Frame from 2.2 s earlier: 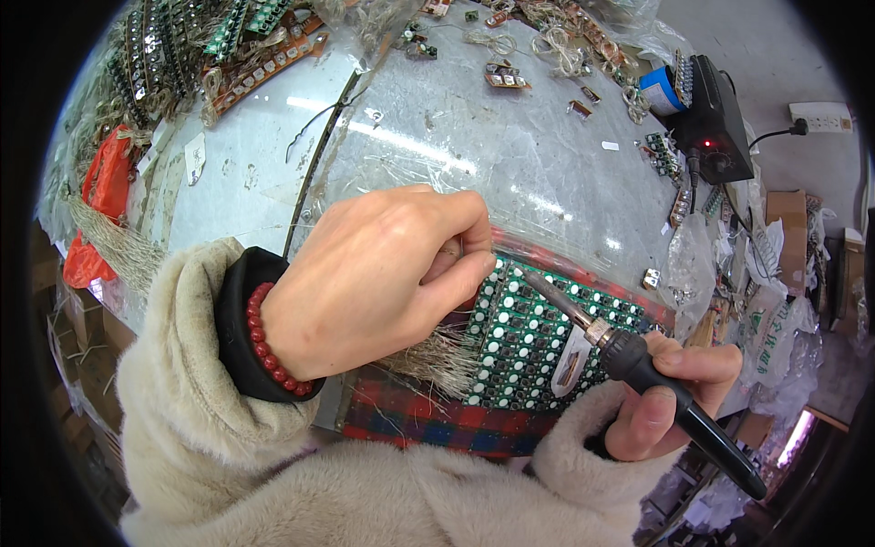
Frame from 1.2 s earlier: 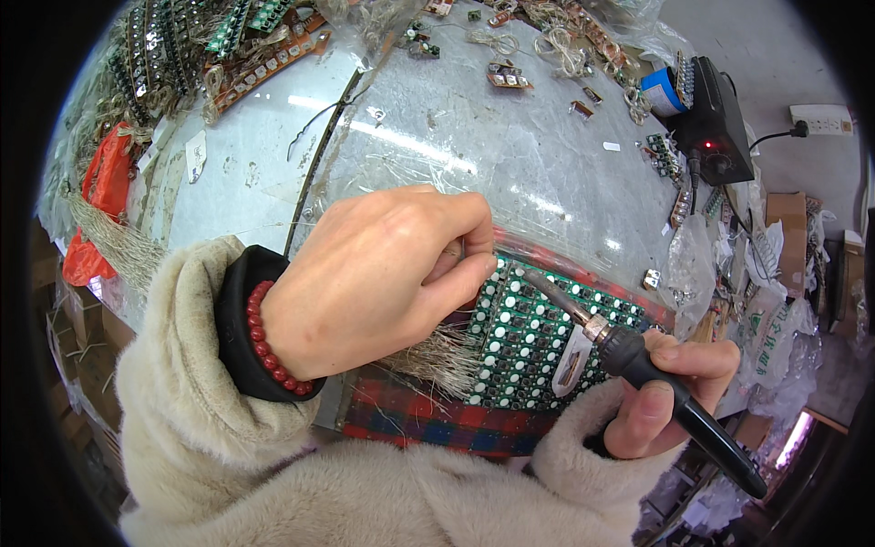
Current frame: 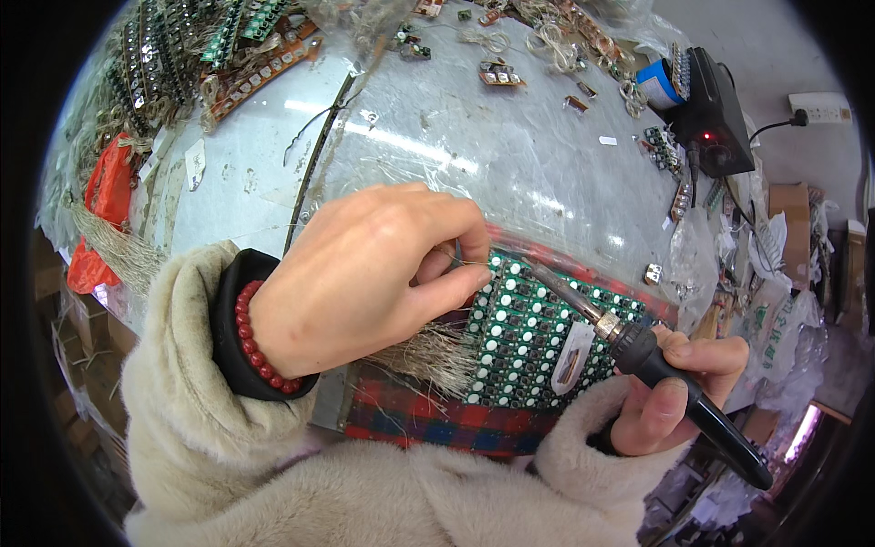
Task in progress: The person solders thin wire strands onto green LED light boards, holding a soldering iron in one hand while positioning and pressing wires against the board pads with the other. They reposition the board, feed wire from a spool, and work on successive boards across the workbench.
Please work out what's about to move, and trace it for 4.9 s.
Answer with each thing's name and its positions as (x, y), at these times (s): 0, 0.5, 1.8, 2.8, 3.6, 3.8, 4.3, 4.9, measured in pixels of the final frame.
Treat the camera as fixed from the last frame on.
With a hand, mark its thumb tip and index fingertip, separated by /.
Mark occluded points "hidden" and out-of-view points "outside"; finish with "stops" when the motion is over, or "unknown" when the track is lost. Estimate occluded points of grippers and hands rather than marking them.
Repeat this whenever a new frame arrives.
black-handled soldering iron: (637, 350) (632, 357) (624, 359) (620, 364) (625, 361) (623, 362) (653, 349) (659, 347)
right hand: (667, 398)/(682, 345) (665, 405)/(683, 358) (652, 403)/(677, 348) (639, 409)/(667, 350) (649, 406)/(677, 349) (649, 407)/(677, 350) (687, 394)/(696, 347) (699, 388)/(700, 345)

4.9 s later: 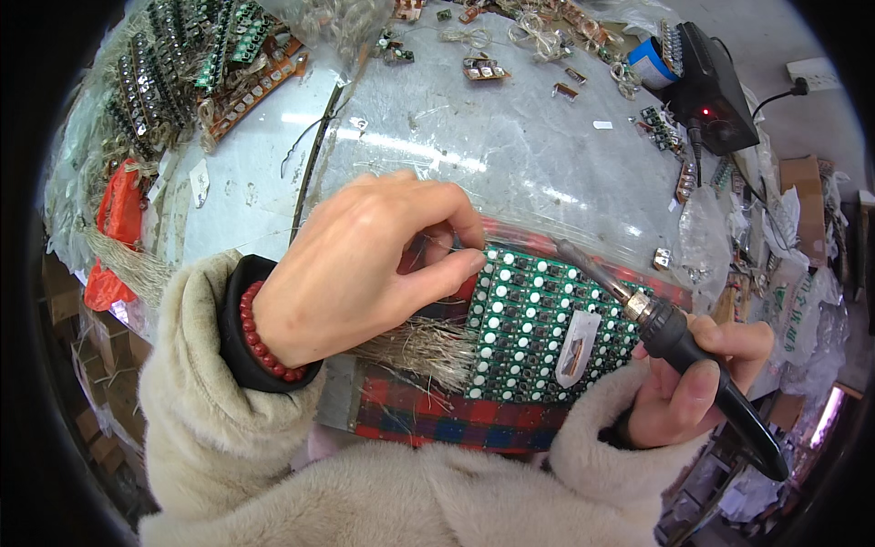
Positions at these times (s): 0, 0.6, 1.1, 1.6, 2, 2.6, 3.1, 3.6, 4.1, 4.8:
black-handled soldering iron: (666, 332) (721, 364) (689, 373) (664, 346) (594, 339) (591, 333) (684, 355) (639, 338) (628, 291) (631, 301)
green LED board panel: (554, 328) (554, 328) (554, 328) (554, 328) (554, 328) (554, 328) (554, 328) (554, 328) (556, 328) (566, 360)
small white plastic holder: (578, 349) (578, 349) (578, 349) (578, 349) (578, 349) (578, 349) (578, 349) (574, 343) (571, 337) (549, 362)
single thin wire strand: hidden hidden hidden (413, 325) (462, 374) (505, 384) (455, 322) (518, 382) (496, 335) (493, 360)
left hand: (454, 261)/(452, 237) (405, 311)/(406, 297) (398, 303)/(395, 288) (387, 333)/(393, 316) (395, 363)/(422, 370) (453, 377)/(470, 371) (422, 348)/(423, 332) (465, 387)/(460, 368) (471, 343)/(460, 330) (475, 367)/(457, 365)
right hand: (708, 374)/(711, 329) (718, 455)/(731, 364) (621, 422)/(657, 408) (588, 395)/(624, 395) (495, 404)/(544, 403) (514, 380)/(541, 411) (531, 422)/(637, 417) (543, 387)/(608, 398) (551, 369)/(605, 319) (536, 389)/(583, 350)

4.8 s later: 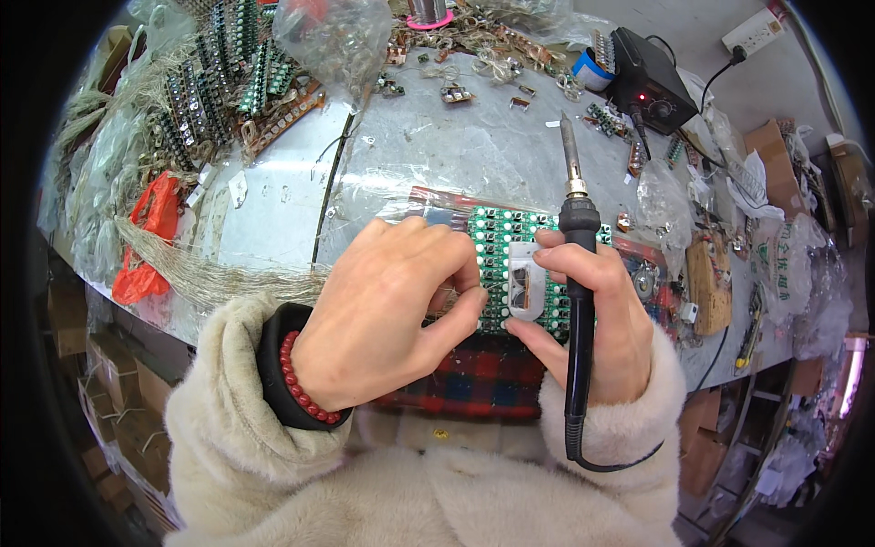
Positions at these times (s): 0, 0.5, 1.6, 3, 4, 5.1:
black-handled soldering iron: (580, 223) (565, 225) (556, 247) (591, 269) (573, 233) (581, 232)
small white plastic holder: (525, 280) (521, 280) (525, 261) (525, 261) (524, 286) (519, 290)
single thin wire strand: (481, 287) (477, 286) (482, 296) (483, 317) (494, 284) hidden
left hand: (468, 298)/(453, 292) (460, 297)/(446, 290) (446, 314)/(466, 246) (463, 337)/(458, 323) (474, 293)/(462, 286) (481, 314)/(455, 311)
right hand: (526, 326)/(544, 253) (529, 321)/(528, 255) (496, 330)/(537, 298) (518, 341)/(568, 318) (515, 332)/(545, 257) (499, 345)/(556, 269)

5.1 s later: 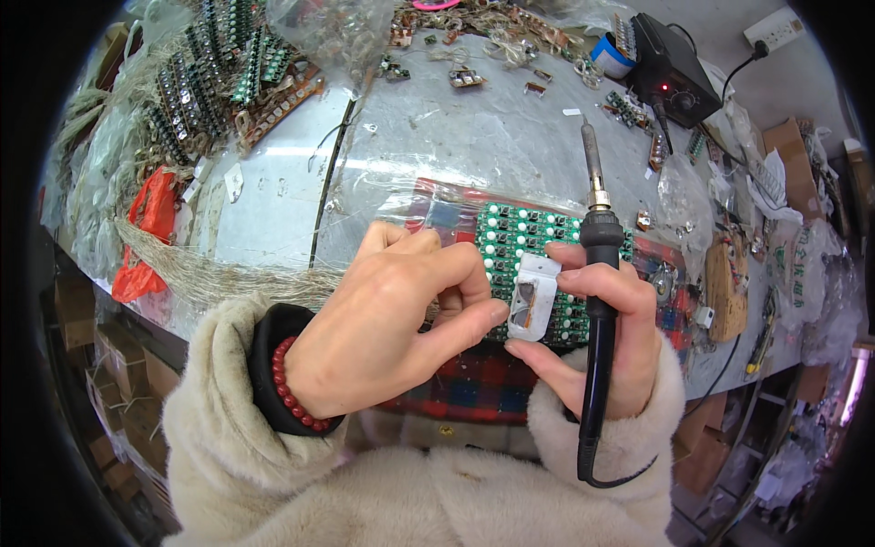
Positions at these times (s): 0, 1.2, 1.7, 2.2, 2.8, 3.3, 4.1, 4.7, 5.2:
black-handled soldering iron: (602, 235) (616, 239) (591, 252) (608, 252) (644, 265) (605, 291) (630, 250) (610, 229) (604, 222)
green LED board panel: (547, 273) (529, 268) (516, 257) (532, 277) (552, 277) (552, 277) (552, 277) (548, 277) (537, 275)
bundle of thin silver wires: (284, 286) (284, 286) (284, 286) (293, 287) (291, 279) (291, 279) (291, 279) (293, 282) (279, 240)
left hand: (490, 322)/(461, 318) (519, 303)/(489, 303) (525, 315)/(507, 301) (322, 312)/(312, 287) (251, 284)/(264, 252) (487, 366)/(500, 344) (325, 293)/(332, 238) (342, 281)/(359, 264) (283, 263)/(306, 229)
right hand: (508, 352)/(574, 278) (539, 341)/(595, 278) (553, 323)/(566, 290) (570, 314)/(584, 277) (582, 335)/(615, 300) (523, 369)/(573, 340) (554, 319)/(594, 305) (547, 294)/(578, 267) (559, 284)/(580, 245)

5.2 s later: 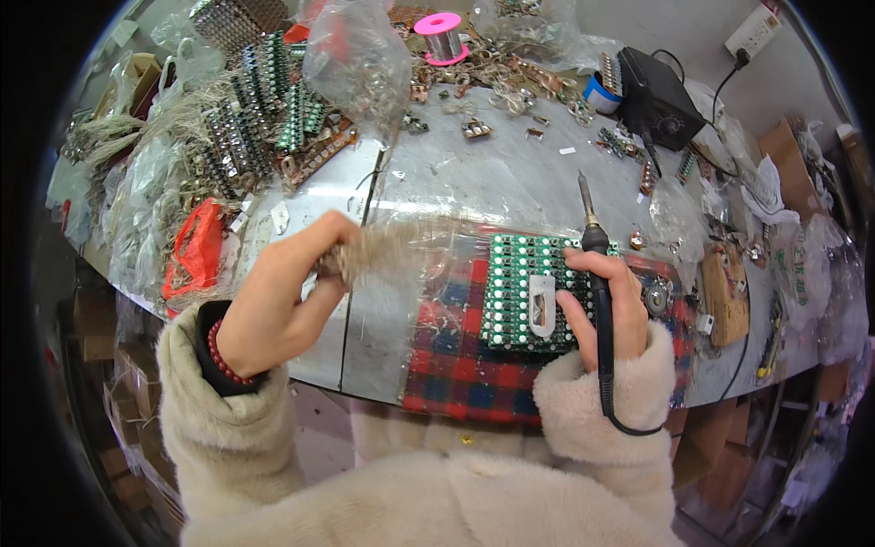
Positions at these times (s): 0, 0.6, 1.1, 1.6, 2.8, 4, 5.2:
black-handled soldering iron: (596, 243) (595, 241) (595, 236) (591, 259) (623, 285) (635, 327) (726, 239)
green LED board panel: (541, 293) (543, 291) (545, 293) (547, 303) (548, 318) (549, 267) (553, 295)
green LED board panel: hidden hidden hidden hidden hidden (540, 356) (629, 201)
bundle of thin silver wires: (335, 260) (347, 237) (292, 205) (385, 214) stops
small white plastic holder: (541, 305) (541, 305) (541, 305) (541, 305) (541, 305) (508, 251) (535, 283)
left hand: (333, 281)/(354, 254) (347, 255)/(356, 217) (277, 226)/(287, 208) (339, 233)/(340, 181) (458, 358)/(456, 281) (485, 334)/(494, 200) (524, 319)/(542, 256)
right hand: (562, 301)/(575, 264) (562, 301)/(577, 262) (563, 294)/(573, 256) (575, 315)/(572, 284) (571, 345)/(600, 302) (579, 362)/(622, 336) (692, 222)/(712, 211)

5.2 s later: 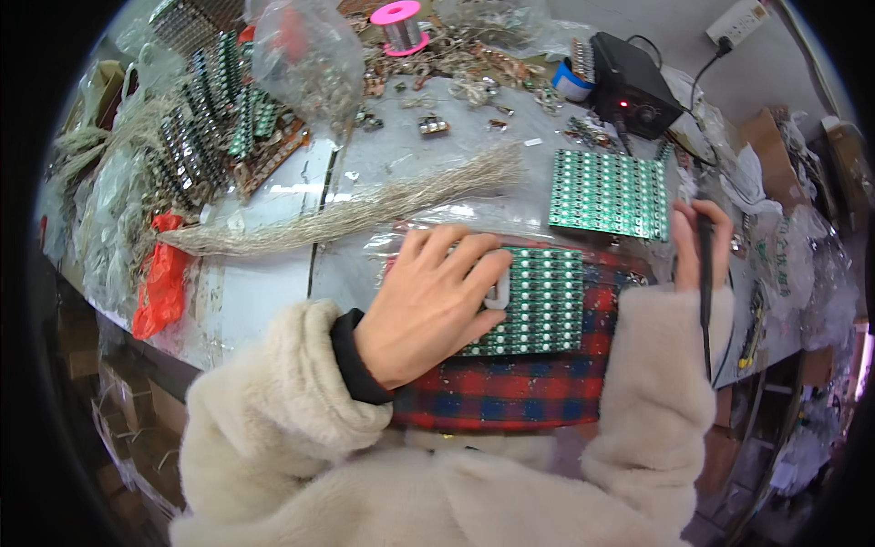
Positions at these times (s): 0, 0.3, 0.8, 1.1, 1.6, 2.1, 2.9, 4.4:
black-handled soldering iron: (706, 232) (691, 283) (651, 240) (641, 228) (565, 228) (554, 249) (551, 293) (582, 242)
bundle of thin silver wires: (349, 219) (349, 219) (367, 227) (350, 225) (347, 223) (347, 223) (351, 227) (373, 178)
small white plastic holder: (498, 287) (506, 306) stops
single thin wire strand: hidden hidden hidden hidden (486, 272) (490, 290) (435, 310) (464, 270)
left hand: (488, 324)/(504, 258) (466, 313)/(474, 270) (440, 219)/(450, 202) (444, 226)/(448, 207) (449, 296)/(469, 249) (467, 312)/(473, 285) (365, 186)/(368, 166) (392, 185)/(406, 152)
right hand: (668, 215)/(690, 203) (695, 349)/(678, 319) (686, 311)/(653, 248) (658, 278)/(632, 249) (507, 322)/(533, 256) (512, 304)/(525, 278) (509, 352)/(526, 330) (536, 298)/(562, 281)

